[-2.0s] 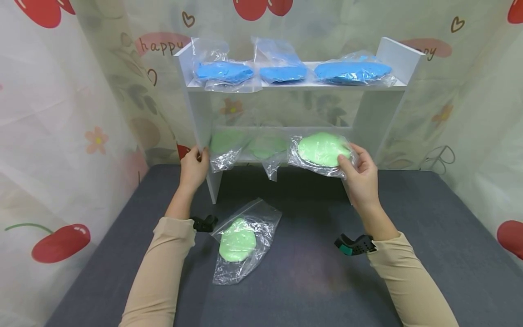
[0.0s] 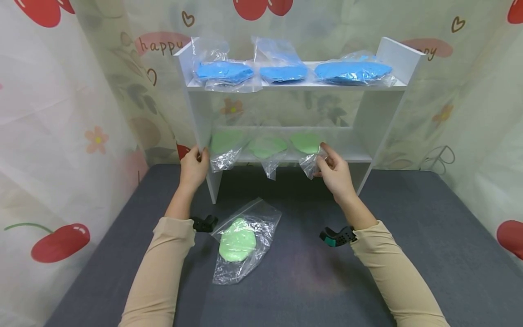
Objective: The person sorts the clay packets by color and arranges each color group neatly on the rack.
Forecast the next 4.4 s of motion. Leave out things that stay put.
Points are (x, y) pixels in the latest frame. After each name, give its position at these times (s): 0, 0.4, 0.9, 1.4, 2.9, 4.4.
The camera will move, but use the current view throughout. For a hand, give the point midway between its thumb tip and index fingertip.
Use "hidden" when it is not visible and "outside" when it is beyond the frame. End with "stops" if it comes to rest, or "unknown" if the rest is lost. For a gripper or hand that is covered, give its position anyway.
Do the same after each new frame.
right hand: (317, 149) (314, 153) (310, 152) (308, 152) (313, 165) (278, 208)

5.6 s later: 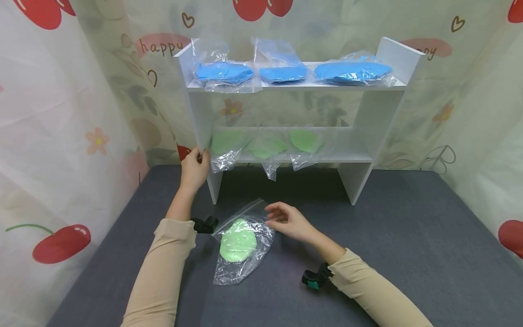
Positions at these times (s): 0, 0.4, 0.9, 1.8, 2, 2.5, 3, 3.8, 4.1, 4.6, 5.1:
green clay packet in clear bag: (239, 241) (239, 241) (239, 241) (239, 241) (239, 241) (238, 242) (244, 249) (247, 247) (250, 245) (256, 243) (265, 239)
right hand: (267, 214) (263, 213) (258, 213) (255, 221) (256, 221) (255, 225) (257, 222) (260, 217) (263, 216) (268, 216) (274, 213)

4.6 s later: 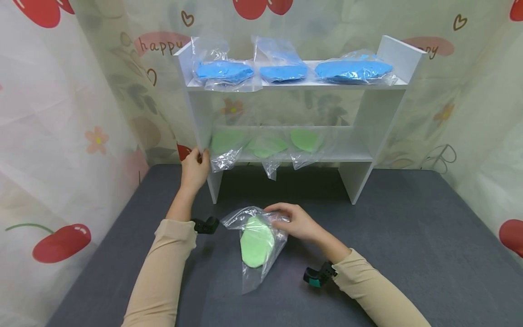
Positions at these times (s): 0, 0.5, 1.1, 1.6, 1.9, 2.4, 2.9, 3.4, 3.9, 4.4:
green clay packet in clear bag: (257, 243) (265, 239) (270, 237) (269, 233) (268, 231) (270, 228) (273, 221) (277, 212) (282, 200) (288, 184)
right hand: (268, 216) (274, 213) (280, 213) (279, 216) (279, 216) (283, 212) (290, 206) (297, 198) (304, 187) (313, 174)

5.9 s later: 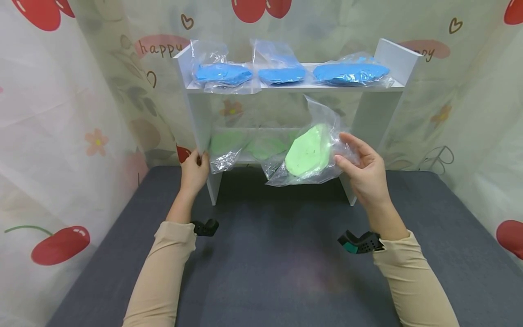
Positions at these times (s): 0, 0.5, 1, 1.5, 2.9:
green clay packet in clear bag: (309, 152) (316, 143) (323, 140) (329, 139) (331, 142)
right hand: (335, 148) (341, 140) (345, 138) (350, 136) (349, 146)

